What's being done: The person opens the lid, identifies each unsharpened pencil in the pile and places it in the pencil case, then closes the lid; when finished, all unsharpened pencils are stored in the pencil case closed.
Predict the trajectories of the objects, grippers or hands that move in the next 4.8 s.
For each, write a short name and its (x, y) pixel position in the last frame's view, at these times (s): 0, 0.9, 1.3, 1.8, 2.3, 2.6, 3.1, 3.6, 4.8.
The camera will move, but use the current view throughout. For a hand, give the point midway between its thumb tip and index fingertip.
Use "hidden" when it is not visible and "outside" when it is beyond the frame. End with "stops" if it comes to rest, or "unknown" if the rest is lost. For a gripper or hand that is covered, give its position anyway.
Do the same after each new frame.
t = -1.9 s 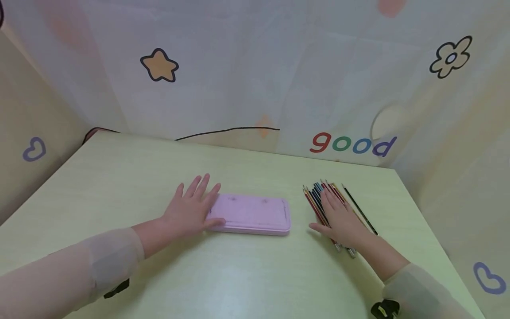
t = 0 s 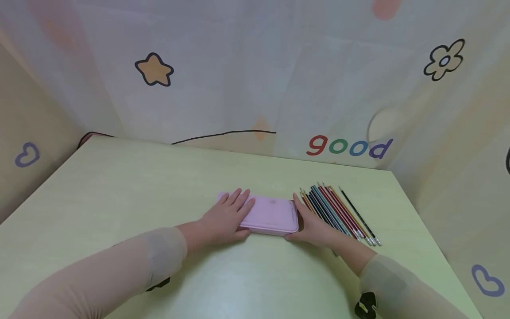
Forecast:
pink pencil case: (257, 214) (257, 214) (257, 214) (258, 214) (258, 214) (257, 213) (257, 209) (256, 210) (256, 204)
left hand: (256, 212) (256, 211) (257, 212) (255, 213) (241, 203) (237, 187) (226, 173) (221, 179) (220, 170)

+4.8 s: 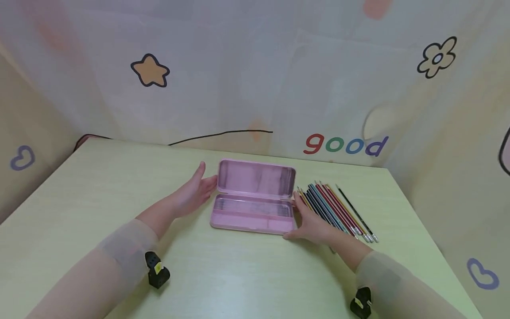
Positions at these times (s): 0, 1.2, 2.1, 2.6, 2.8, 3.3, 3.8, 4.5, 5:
left hand: (218, 170) (231, 195) (230, 204) unknown
right hand: (288, 209) (288, 210) (302, 207) (338, 207) (353, 208) (369, 231) (366, 234) (368, 234) (375, 226)

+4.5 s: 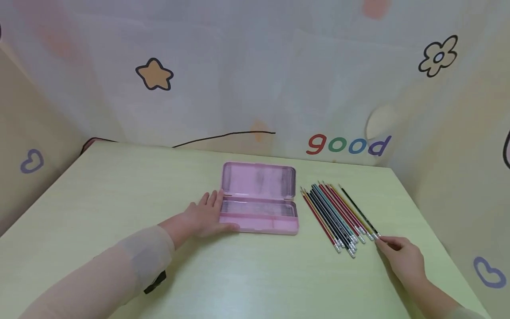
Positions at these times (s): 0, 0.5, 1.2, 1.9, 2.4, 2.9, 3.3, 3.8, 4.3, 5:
yellow unsharpened pencil: (355, 212) (362, 209) (330, 197) (279, 194) (266, 201) (260, 209) (258, 213) (258, 208) stops
right hand: (372, 234) (379, 225) (358, 207) (312, 195) (303, 199) (295, 202) (293, 208) (295, 208) (307, 203) (353, 223)

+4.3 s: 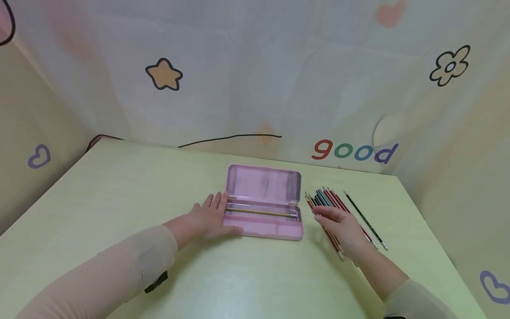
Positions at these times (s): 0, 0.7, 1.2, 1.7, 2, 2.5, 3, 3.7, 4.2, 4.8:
light blue unsharpened pencil: (339, 216) (339, 216) (339, 216) (339, 216) (339, 216) (339, 216) (339, 214) (347, 212) (336, 209) (305, 208)
right hand: (312, 208) (358, 230) (361, 242) (360, 243) (356, 244) (354, 240) (352, 238) (368, 229) (363, 221) (336, 215)

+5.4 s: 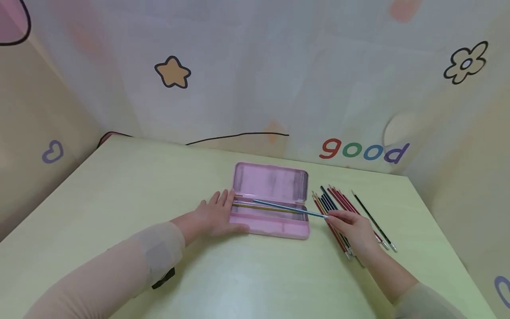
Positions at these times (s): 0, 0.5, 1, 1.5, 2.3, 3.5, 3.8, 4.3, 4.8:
light blue unsharpened pencil: (291, 208) (275, 210) (269, 212) stops
right hand: (324, 210) (312, 207) (307, 207) (304, 210) (305, 210) (361, 236) (360, 239) stops

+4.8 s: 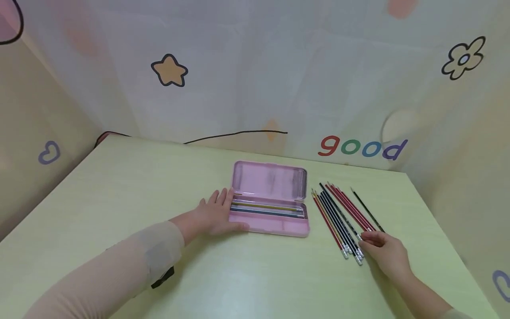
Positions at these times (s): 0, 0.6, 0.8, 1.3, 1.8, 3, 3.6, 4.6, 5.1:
dark patterned unsharpened pencil: (340, 211) (349, 206) (356, 196) (325, 199) (299, 205) (271, 210) stops
right hand: (356, 234) (374, 218) (379, 212) (357, 210) (332, 208) (308, 205) (304, 208) (315, 207) (339, 210)

